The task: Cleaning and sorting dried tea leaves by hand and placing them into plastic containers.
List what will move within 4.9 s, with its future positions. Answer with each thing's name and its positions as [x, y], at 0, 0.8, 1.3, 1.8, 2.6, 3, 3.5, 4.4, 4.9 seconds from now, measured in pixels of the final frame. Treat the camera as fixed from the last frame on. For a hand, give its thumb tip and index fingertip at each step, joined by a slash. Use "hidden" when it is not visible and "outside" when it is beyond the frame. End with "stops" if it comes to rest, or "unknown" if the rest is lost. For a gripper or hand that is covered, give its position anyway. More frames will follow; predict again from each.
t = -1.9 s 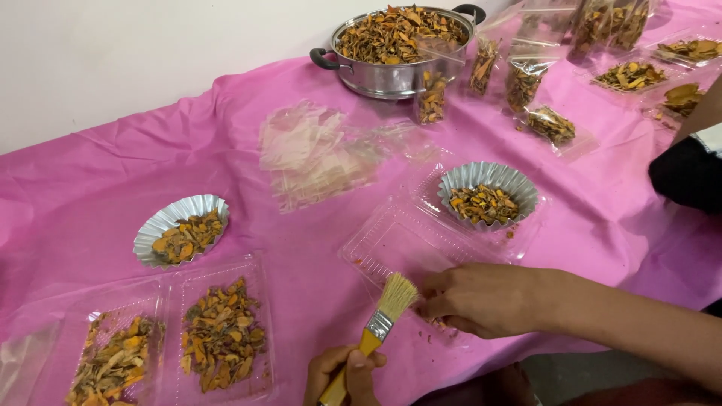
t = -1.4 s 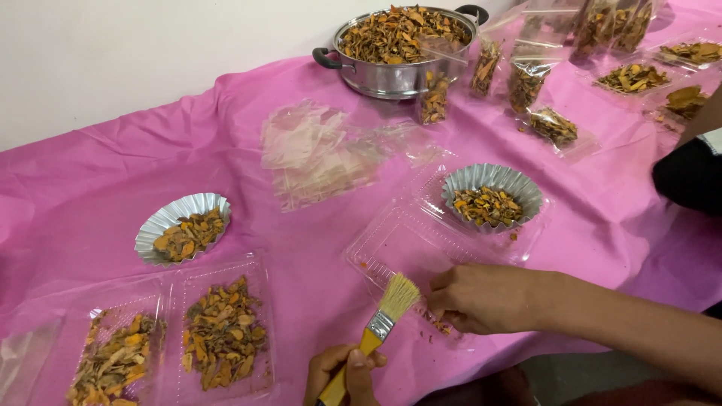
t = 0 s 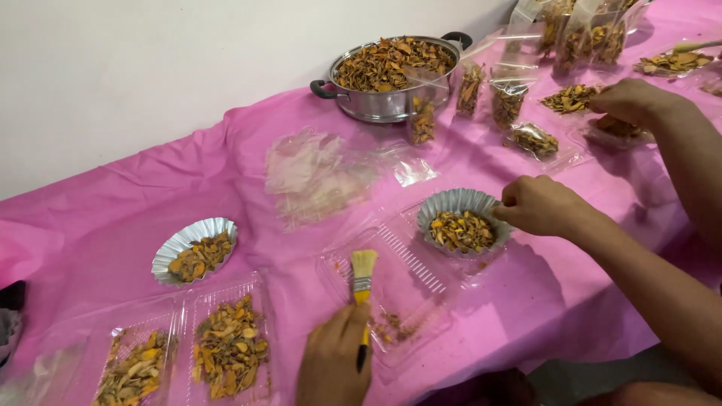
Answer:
yellow-handled paintbrush: [362, 307] [357, 287] stops
fluted metal tin: [464, 222] [458, 236] stops
small clear zip bag: hidden hidden [338, 160] [354, 154] [471, 202] [468, 204] [450, 229] [496, 194] [478, 208]
left hand: [364, 344]/[367, 302] [309, 266]/[309, 241] [351, 176]/[366, 155] [332, 141]/[335, 143] [430, 185]/[427, 182] [450, 227]/[468, 211] [470, 250]/[457, 199] [446, 245]/[447, 239] [445, 206]/[452, 203]
right hand: [491, 209]/[519, 221] [473, 203]/[522, 223] [482, 186]/[504, 205] [475, 180]/[478, 156] [445, 259]/[486, 130] [443, 238]/[471, 153] [443, 239]/[449, 190] [491, 222]/[482, 167] [473, 240]/[475, 188]

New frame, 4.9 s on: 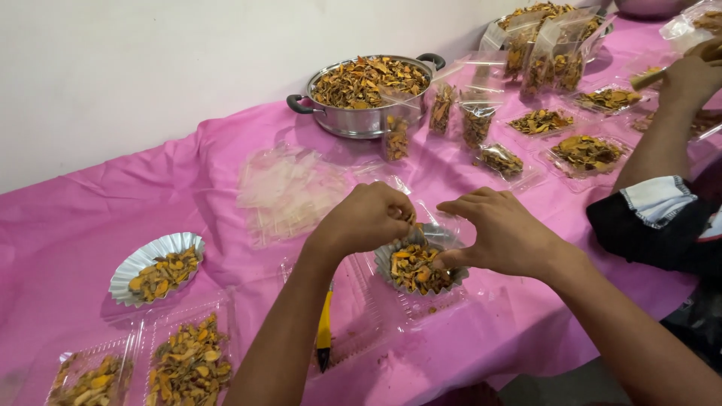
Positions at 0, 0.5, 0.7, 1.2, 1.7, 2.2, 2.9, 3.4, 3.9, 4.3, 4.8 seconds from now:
small clear zip bag: [442, 231] [438, 228] [440, 228] [449, 222] [460, 227] [446, 226] [444, 220] [447, 228] [451, 226] [446, 235] [477, 212]
left hand: [409, 229]/[416, 226] [410, 222]/[421, 215] [420, 231]/[422, 221] [412, 222]/[419, 216] [424, 267]/[422, 259] [419, 223]/[427, 217] [427, 218]/[431, 210] [433, 213]/[450, 215] [431, 223]/[428, 226] [431, 248]/[426, 256] [438, 272]/[441, 256]
right hand: [437, 263]/[440, 210] [429, 261]/[432, 208] [429, 260]/[433, 207] [438, 253]/[444, 201] [443, 257]/[450, 202] [433, 259]/[442, 198] [422, 251]/[432, 192] [421, 249]/[419, 191] [444, 253]/[419, 200] [437, 260]/[422, 241] [457, 231]/[446, 186]

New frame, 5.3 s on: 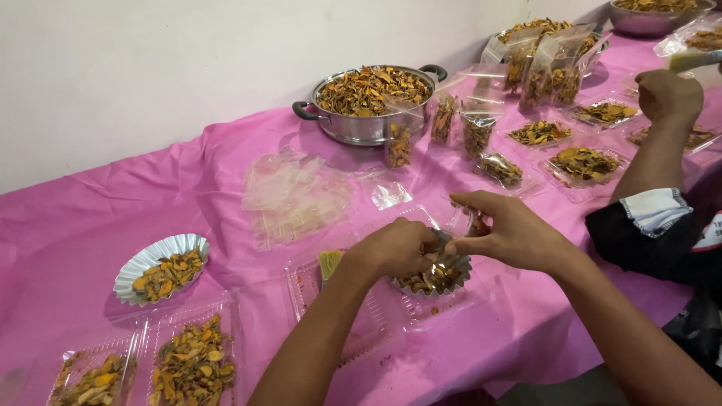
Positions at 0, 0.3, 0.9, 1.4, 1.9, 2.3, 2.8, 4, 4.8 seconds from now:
small clear zip bag: [472, 223] [457, 228] [447, 228] [440, 235] [438, 235] [432, 237] [445, 219] [468, 216] [447, 239]
left hand: [427, 266]/[434, 258] [413, 230]/[413, 232] [411, 232]/[417, 234] [424, 227]/[412, 232] [412, 211]/[420, 211] [418, 216]/[415, 215] [437, 186]/[436, 192] [448, 216]/[456, 207] [445, 216]/[425, 239]
right hand: [452, 249]/[450, 199] [447, 262]/[445, 208] [431, 256]/[441, 199] [425, 267]/[427, 207] [421, 267]/[423, 206] [421, 269]/[421, 208] [430, 245]/[441, 193] [455, 250]/[447, 185] [431, 256]/[441, 179]

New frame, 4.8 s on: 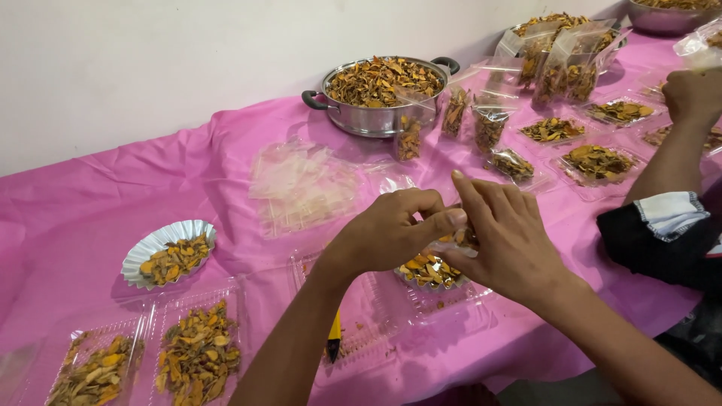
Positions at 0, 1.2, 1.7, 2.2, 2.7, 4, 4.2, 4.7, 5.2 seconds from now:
small clear zip bag: [460, 235] [472, 233] [470, 234] [454, 238] [453, 248] [469, 245] [472, 241] [478, 239] [443, 224]
left hand: [461, 211]/[438, 234] [464, 232]/[445, 273] [458, 228]/[445, 255] [470, 257]/[467, 286] [457, 238]/[417, 259] [468, 235]/[421, 268] [483, 261]/[448, 293] [465, 218]/[434, 264] [423, 217]/[388, 255]
right hand: [442, 251]/[456, 174] [441, 253]/[466, 178] [435, 263]/[465, 181] [440, 266]/[449, 198] [429, 281]/[443, 198] [438, 279]/[459, 186] [445, 272]/[447, 189] [487, 233]/[465, 172] [477, 210]/[472, 223]

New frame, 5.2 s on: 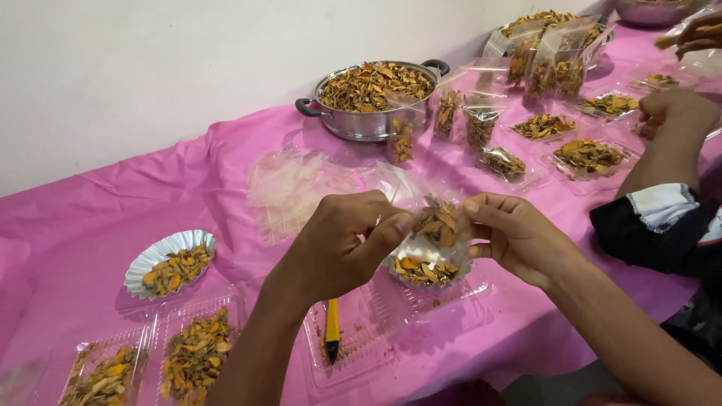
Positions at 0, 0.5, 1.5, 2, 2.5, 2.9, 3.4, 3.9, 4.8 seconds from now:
fluted metal tin: [428, 259] [428, 259] [428, 259] [428, 259] [428, 259] [428, 259] [428, 259] [428, 259] [385, 212]
small clear zip bag: [432, 223] [430, 229] [407, 234] [452, 228] [350, 218] [420, 221] [445, 237] [438, 239] [476, 221]
portion of dried tea leaves: [425, 270] [425, 270] [425, 270] [425, 270] [425, 270] [425, 270] [425, 270] [425, 270] [381, 224]
left hand: [407, 217]/[376, 256] [403, 236]/[413, 245] [375, 244]/[380, 252] [440, 231]/[410, 255] [325, 206]/[314, 239] [400, 202]/[384, 234] [403, 217]/[424, 246] [443, 238]/[428, 242] [348, 202]/[352, 202]
right hand: [466, 209]/[462, 221] [463, 215]/[460, 222] [471, 216]/[472, 222] [431, 258]/[433, 188] [619, 203]/[617, 137] [414, 279]/[415, 157] [430, 269]/[428, 185] [423, 267]/[432, 200] [453, 252]/[464, 186]

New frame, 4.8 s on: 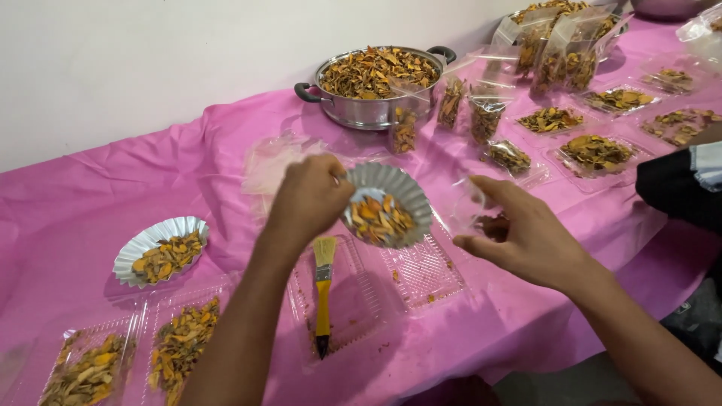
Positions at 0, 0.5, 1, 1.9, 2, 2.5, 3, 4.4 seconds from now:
fluted metal tin: [385, 205] [361, 177] [362, 176] [354, 180] [355, 179] [353, 179] [351, 177] [356, 164]
small clear zip bag: [479, 218] [440, 226] [432, 229] [426, 227] stops
portion of dried tea leaves: [380, 219] [354, 193] [369, 195] [365, 204] [369, 203] [373, 209] [374, 210] [385, 210]
left hand: [346, 194]/[350, 193] [323, 155]/[324, 148] [327, 153]/[326, 148] [316, 153]/[321, 153] [315, 153]/[320, 154] [316, 154]/[319, 154] [315, 153]/[318, 153] [316, 138]/[318, 140]
right hand: [454, 249]/[468, 181] [423, 257]/[434, 201] [418, 246]/[435, 206] [407, 251]/[429, 201] [407, 251]/[428, 202] [406, 252]/[428, 201] [405, 252]/[427, 202] [409, 247]/[430, 198]

